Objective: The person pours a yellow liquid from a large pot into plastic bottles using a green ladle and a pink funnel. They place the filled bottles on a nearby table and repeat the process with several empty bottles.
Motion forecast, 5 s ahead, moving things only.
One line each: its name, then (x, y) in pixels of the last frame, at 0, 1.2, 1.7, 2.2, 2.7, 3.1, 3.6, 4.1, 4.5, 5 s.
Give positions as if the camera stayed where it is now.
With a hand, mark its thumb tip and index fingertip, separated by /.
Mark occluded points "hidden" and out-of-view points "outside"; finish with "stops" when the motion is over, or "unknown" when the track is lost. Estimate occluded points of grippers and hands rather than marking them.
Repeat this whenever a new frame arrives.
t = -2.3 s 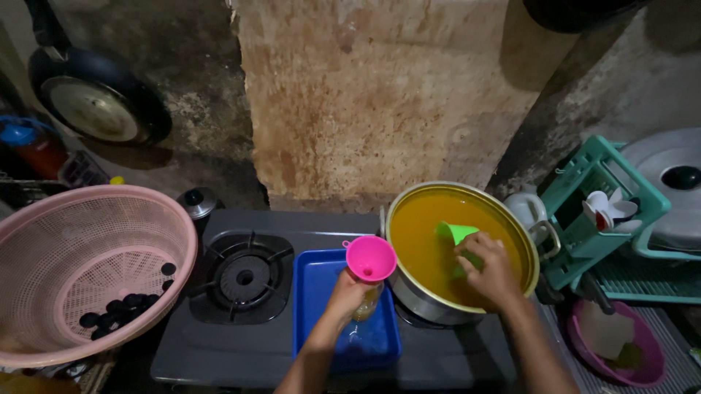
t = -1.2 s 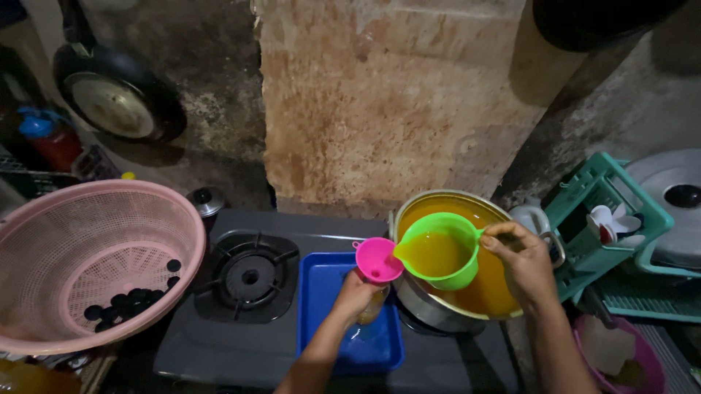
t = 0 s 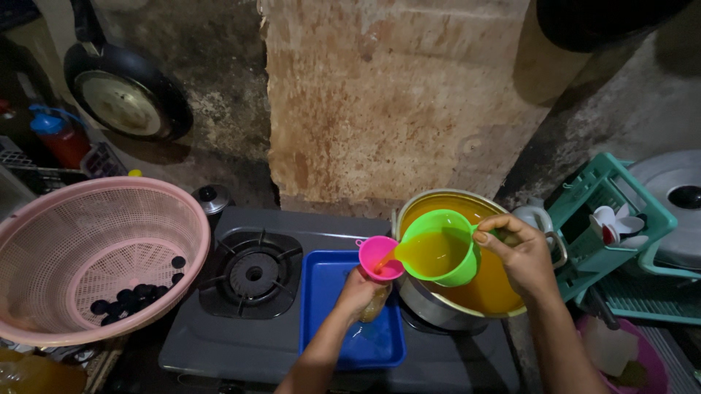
right hand: (479, 236)/(482, 229) (473, 236)/(476, 231) (470, 237)/(474, 231) (470, 236)/(472, 232) (467, 237)/(471, 232) (466, 237)/(469, 233) (463, 236)/(466, 232) (461, 237)/(463, 232) stops

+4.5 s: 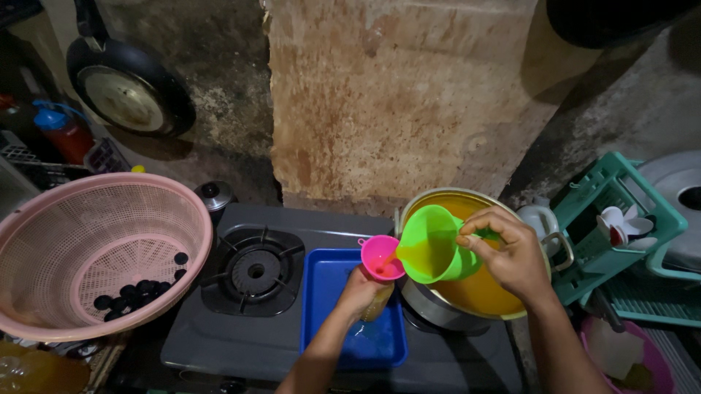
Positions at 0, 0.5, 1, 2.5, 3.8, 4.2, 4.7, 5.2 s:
green plastic ladle cup: (435, 243) (433, 245) (431, 245) (474, 277) (492, 285) stops
pink funnel: (382, 257) (383, 258) (383, 258) (378, 262) (389, 258) (400, 314) (372, 339) (372, 339)
small clear plastic bottle: (376, 302) (377, 303) (376, 303) (373, 302) (375, 290) (348, 273) (333, 299) (227, 355)
left hand: (394, 280)/(394, 266) (394, 280)/(393, 266) (393, 281)/(393, 267) (384, 284)/(387, 275) (387, 303)/(377, 265) (363, 278)/(340, 248) (354, 313)/(316, 272) (242, 372)/(192, 338)
right hand: (464, 239)/(466, 234) (462, 239)/(464, 234) (461, 240)/(463, 235) (496, 307)/(508, 305) (404, 288)/(401, 275) (409, 344)/(410, 339) (365, 314)/(367, 290) (222, 366)/(216, 341)

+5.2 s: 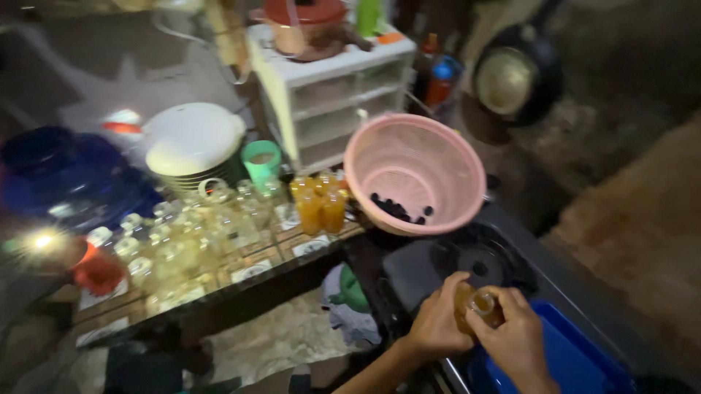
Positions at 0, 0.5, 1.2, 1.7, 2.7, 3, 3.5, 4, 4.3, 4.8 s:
small clear plastic bottle: (476, 309) (337, 246) (394, 257) (409, 273) (292, 236) (285, 229) (285, 223) (285, 214) (285, 209) (285, 202)
small clear plastic bottle: hidden hidden hidden hidden hidden hidden hidden (259, 145) (255, 140) (301, 180)
left hand: (473, 329)/(462, 273) (340, 261)/(333, 225) (384, 274)/(395, 232) (407, 293)/(416, 251) (289, 205)/(296, 198) (283, 193)/(289, 188) (282, 190)/(289, 174) (262, 150)/(262, 137) (253, 145)/(256, 130) (295, 170)/(300, 158)
right hand: (469, 311)/(481, 293) (327, 242)/(334, 229) (385, 246)/(402, 246) (397, 266)/(416, 255) (287, 228)/(300, 223) (274, 222)/(288, 214) (276, 218)/(286, 208) (281, 199)/(284, 186) (280, 190)/(285, 184) (297, 210)/(325, 185)

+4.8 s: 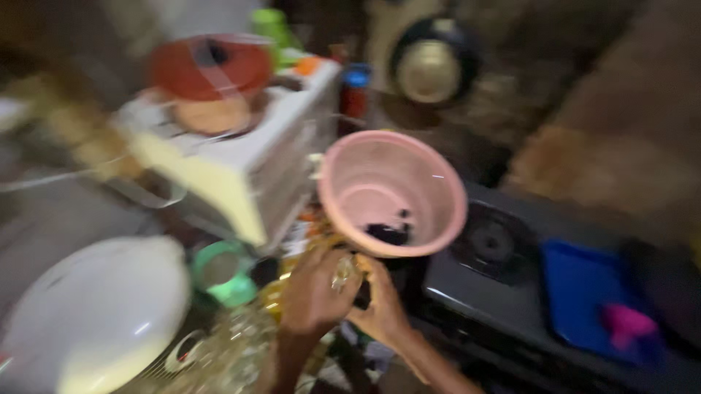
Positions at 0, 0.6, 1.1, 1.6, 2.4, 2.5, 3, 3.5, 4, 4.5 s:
pink funnel: (628, 325) (628, 325) (632, 332) (700, 280) (659, 267) (645, 257) (593, 259) (642, 273) (630, 279) (628, 274)
small clear plastic bottle: (344, 276) (635, 357) (697, 327) (669, 293) outside outside (653, 303) (687, 309) (680, 296) (670, 290)
left hand: (354, 273)/(346, 256) outside/(639, 320) outside/(700, 298) (675, 318)/(677, 271) outside outside/(691, 288) (672, 316)/(649, 290) outside/(684, 294) outside (698, 294)/(692, 278)
right hand: (342, 308)/(359, 261) (610, 370)/(648, 335) (689, 350)/(700, 334) outside outside outside (624, 277)/(621, 251) (687, 281)/(696, 257) outside outside

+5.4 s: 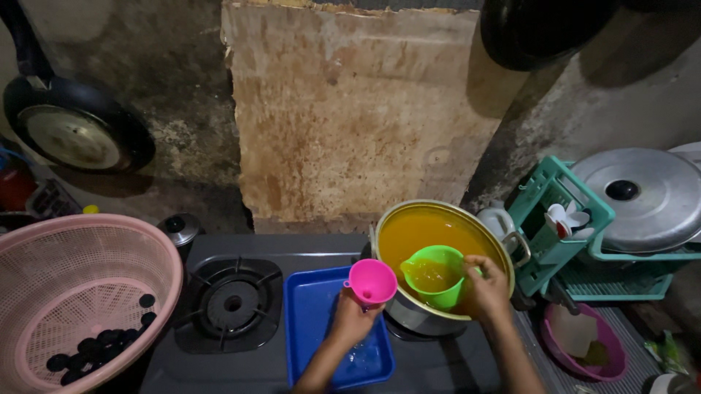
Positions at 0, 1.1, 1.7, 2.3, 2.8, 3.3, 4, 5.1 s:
green plastic ladle cup: (436, 276) (427, 259) (424, 260) (420, 259) (415, 264) (413, 267) (416, 261) (415, 262)
pink funnel: (371, 282) (377, 278) (376, 279) (389, 272) (387, 274) (372, 288) stops
right hand: (467, 268)/(466, 260) (465, 237)/(463, 234) (459, 237)/(456, 233) (423, 231)/(420, 225) (425, 236)/(423, 232) (445, 242)/(444, 238) (443, 241)/(443, 235) (439, 242)/(438, 237)

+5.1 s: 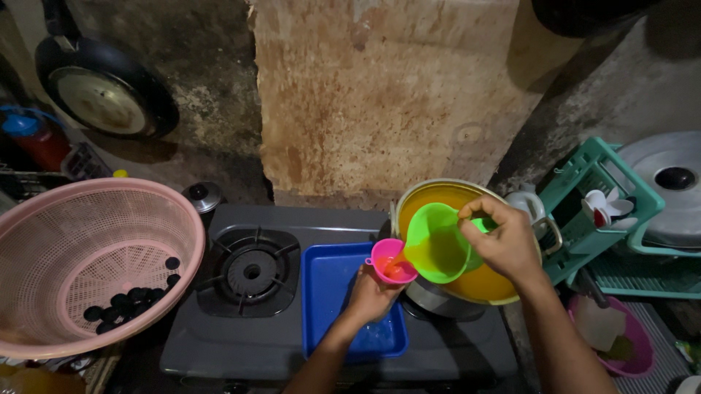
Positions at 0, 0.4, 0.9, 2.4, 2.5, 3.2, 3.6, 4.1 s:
green plastic ladle cup: (440, 242) (435, 243) (427, 245) (452, 257) (451, 257) (453, 245) (446, 245) (447, 245)
right hand: (466, 223)/(465, 217) (458, 226)/(457, 218) (442, 235)/(442, 228) (467, 250)/(468, 243) (478, 245)/(478, 240) (497, 228)/(496, 222) (480, 227)/(480, 222) (477, 226)/(478, 222)

